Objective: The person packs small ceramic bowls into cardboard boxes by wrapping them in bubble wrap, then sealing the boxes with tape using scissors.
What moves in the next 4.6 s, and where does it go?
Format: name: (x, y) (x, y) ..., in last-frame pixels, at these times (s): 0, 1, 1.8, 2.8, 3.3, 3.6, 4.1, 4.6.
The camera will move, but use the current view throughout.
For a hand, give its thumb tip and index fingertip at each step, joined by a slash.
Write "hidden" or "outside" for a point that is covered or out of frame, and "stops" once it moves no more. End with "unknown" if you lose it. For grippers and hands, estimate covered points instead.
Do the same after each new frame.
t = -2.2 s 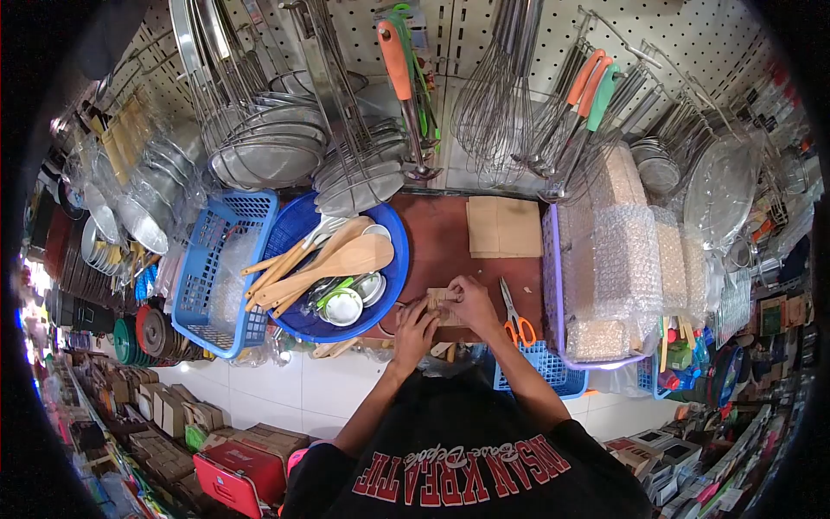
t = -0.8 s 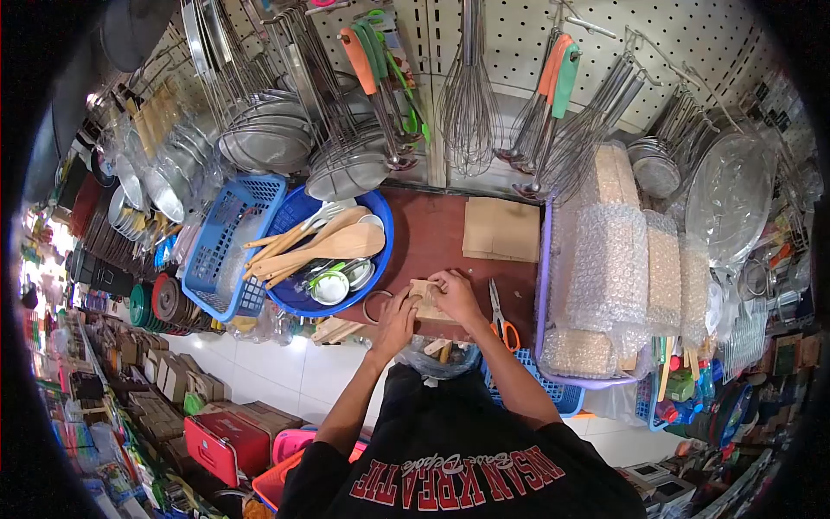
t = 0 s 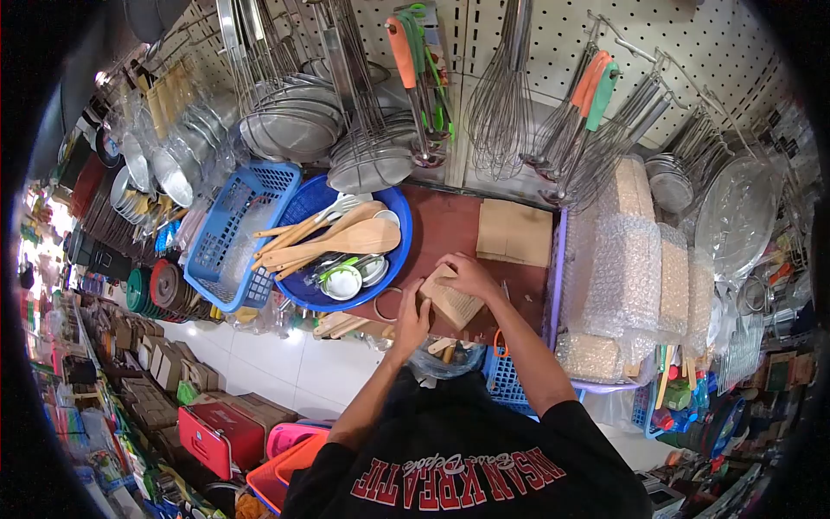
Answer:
small printed cardboard box: (451, 296) (428, 345) (312, 354) (269, 289) (300, 295) (349, 313) (495, 356) (508, 350)
bubble wrap sheet: (244, 244) (244, 244) (244, 244) (246, 246) (178, 245) (198, 267) (410, 313) (429, 306)
left hand: (426, 298)/(420, 279) (411, 349)/(396, 337) (295, 364)/(284, 336) (253, 280)/(252, 277) (176, 262)/(180, 258) (189, 283)/(207, 273) (383, 278)/(409, 277) (439, 291)/(450, 279)
right hand: (438, 282)/(440, 264) (447, 336)/(453, 317) (321, 351)/(326, 317) (273, 288)/(287, 266) (310, 297)/(323, 275) (366, 319)/(377, 292) (523, 373)/(515, 353) (538, 368)/(519, 343)

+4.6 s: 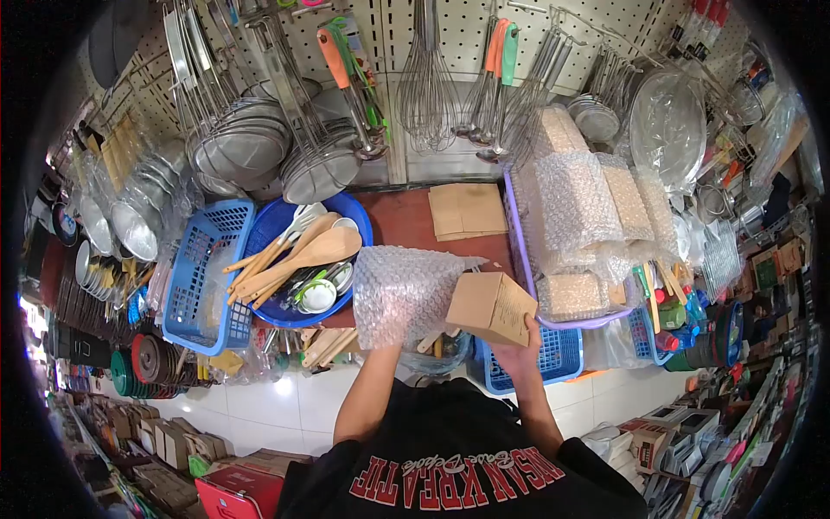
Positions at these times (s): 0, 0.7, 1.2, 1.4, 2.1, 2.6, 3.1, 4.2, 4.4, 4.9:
small printed cardboard box: (493, 309) (486, 300) (482, 307) (481, 311) (486, 309) (490, 307) (471, 297) (457, 285) (453, 280) (434, 290)
bubble wrap sheet: (406, 293) (421, 248) (427, 241) (423, 235) (425, 238) (425, 257) (423, 258) (414, 251) stops
left hand: (411, 276)/(418, 265) (403, 274)/(420, 280) (413, 278)/(416, 289) (409, 260)/(404, 258) (415, 265)/(411, 259) (416, 318)/(416, 312) (433, 283)/(431, 253) (422, 269)/(417, 243) (416, 298)/(409, 275) (409, 324)/(403, 274)
right hand: (528, 315)/(502, 299) (518, 307)/(500, 291) (512, 312)/(496, 299) (510, 315)/(495, 302) (514, 311)/(503, 291) (519, 308)/(507, 287) (490, 296)/(488, 281) (473, 279)/(473, 264) (469, 275)/(470, 260) (447, 281)/(444, 265)

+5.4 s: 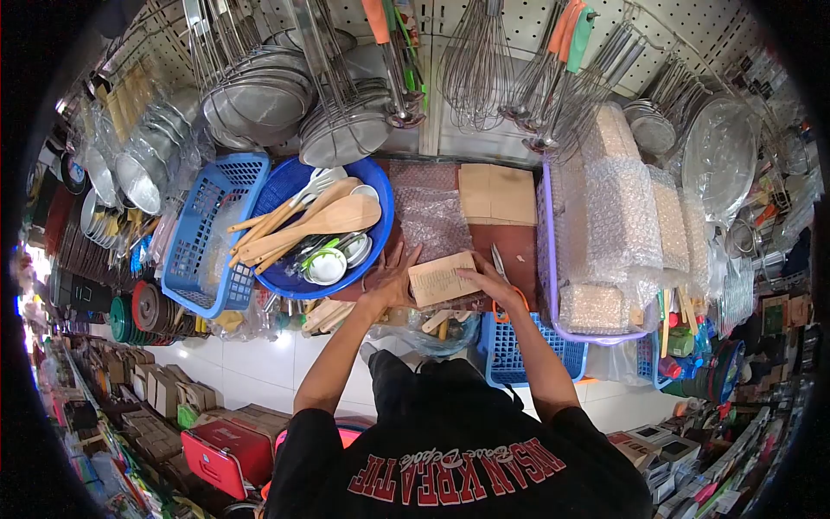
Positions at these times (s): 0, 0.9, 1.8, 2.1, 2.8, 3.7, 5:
left hand: (419, 311)/(418, 247) (425, 313)/(413, 247) (430, 308)/(434, 280) (430, 308)/(435, 279) (430, 308)/(435, 280) (439, 317)/(435, 280) (461, 305)/(466, 285)
right hand: (457, 272)/(462, 253) (465, 272)/(478, 246) (467, 308)/(466, 264) (472, 300)/(466, 265) (474, 297)/(466, 267) (480, 306)/(457, 272) (467, 276)/(452, 274)

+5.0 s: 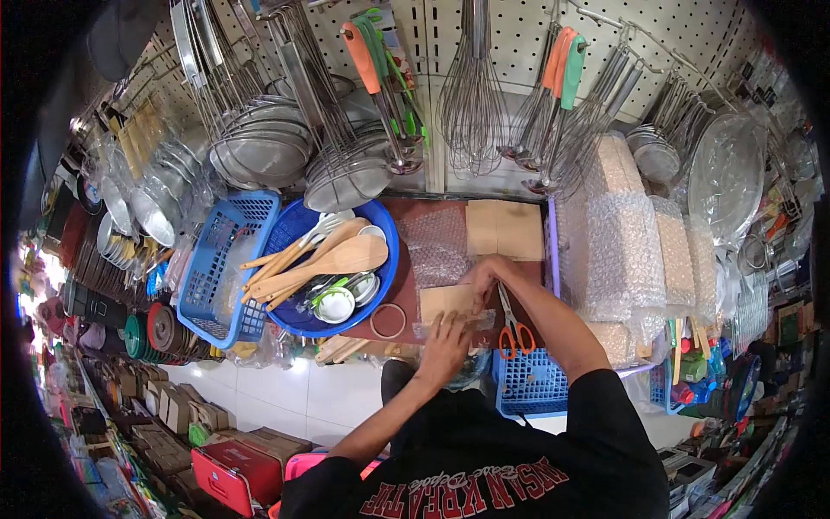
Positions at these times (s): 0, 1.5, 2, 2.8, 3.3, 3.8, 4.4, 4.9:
bubble wrap sheet: (441, 266) (448, 278) (446, 281) (453, 282) (456, 284) (455, 292) stops
left hand: (465, 344)/(470, 325) (464, 332)/(473, 286) (472, 338)/(473, 291) (465, 341)/(466, 296) (444, 340)/(443, 290) (449, 312)/(430, 289) (451, 299)/(430, 292) (451, 297)/(421, 286)
right hand: (473, 314)/(459, 311) (474, 281)/(474, 276) (447, 265)/(445, 254) (471, 339)/(469, 288) (474, 340)/(472, 294) (473, 312)/(478, 293) (471, 299)/(478, 300) (455, 266)/(453, 249)

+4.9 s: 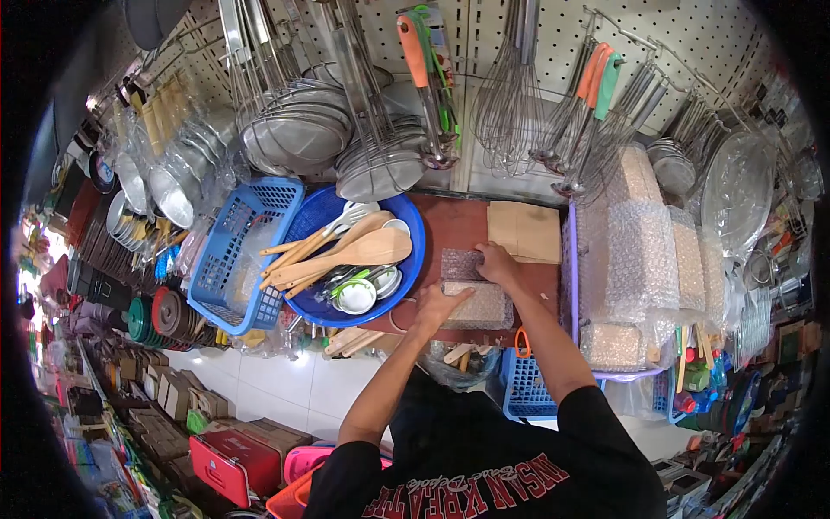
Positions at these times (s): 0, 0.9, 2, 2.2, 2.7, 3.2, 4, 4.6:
small printed cardboard box: (473, 304) (476, 305) (469, 299) (464, 303) (467, 346) (494, 393) (604, 402) (617, 350)
bubble wrap sheet: (472, 292) (477, 304) (468, 299) (464, 304) (467, 348) (495, 396) (611, 405) (624, 353)
left hand: (473, 294)/(442, 281) (470, 292)/(456, 278) (450, 322)/(448, 304) (451, 338)/(442, 317) (460, 376)/(446, 335) (478, 427)/(473, 377) (587, 409)/(594, 361) (613, 367)/(598, 340)
right hand: (476, 264)/(475, 247) (477, 302)/(472, 286) (469, 316)/(481, 285) (472, 307)/(481, 300) (482, 367)/(486, 350) (494, 435)/(511, 403) (631, 416)/(627, 394) (653, 333)/(647, 337)

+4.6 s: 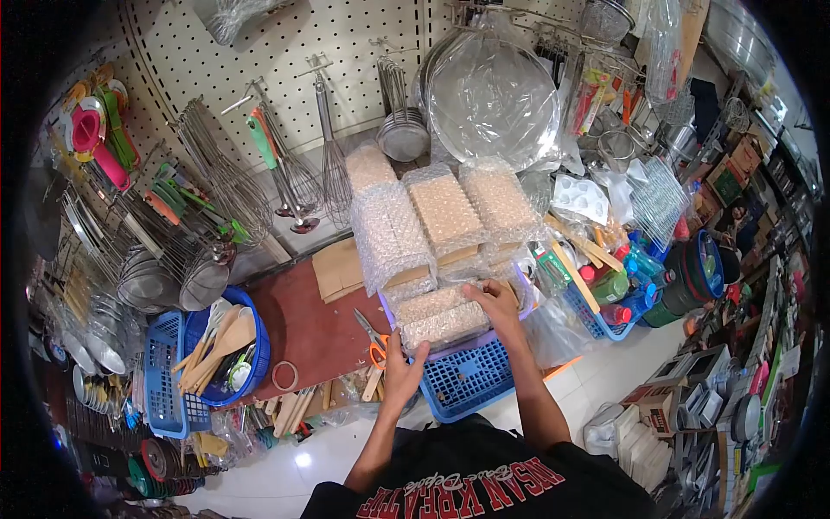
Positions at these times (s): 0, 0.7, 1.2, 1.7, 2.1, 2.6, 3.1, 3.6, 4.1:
plain folding cardboard box: (340, 269) (340, 269) (340, 269) (340, 269) (340, 269) (335, 268) (325, 336) (317, 349) (319, 349)
left hand: (426, 342)/(406, 325) (426, 332)/(398, 315) (425, 347)/(392, 319) (346, 337)/(338, 324) (333, 293)/(321, 284) (322, 284)/(323, 283) (303, 366)/(303, 362) (305, 377)/(289, 348) (299, 352)/(294, 332)
right hand: (463, 289)/(471, 294) (463, 312)/(468, 292) (463, 319)/(490, 282) (398, 368)/(397, 358) (355, 354)/(362, 332) (358, 351)/(368, 328) (336, 348)/(362, 314) (316, 371)/(339, 335) (326, 370)/(342, 337)

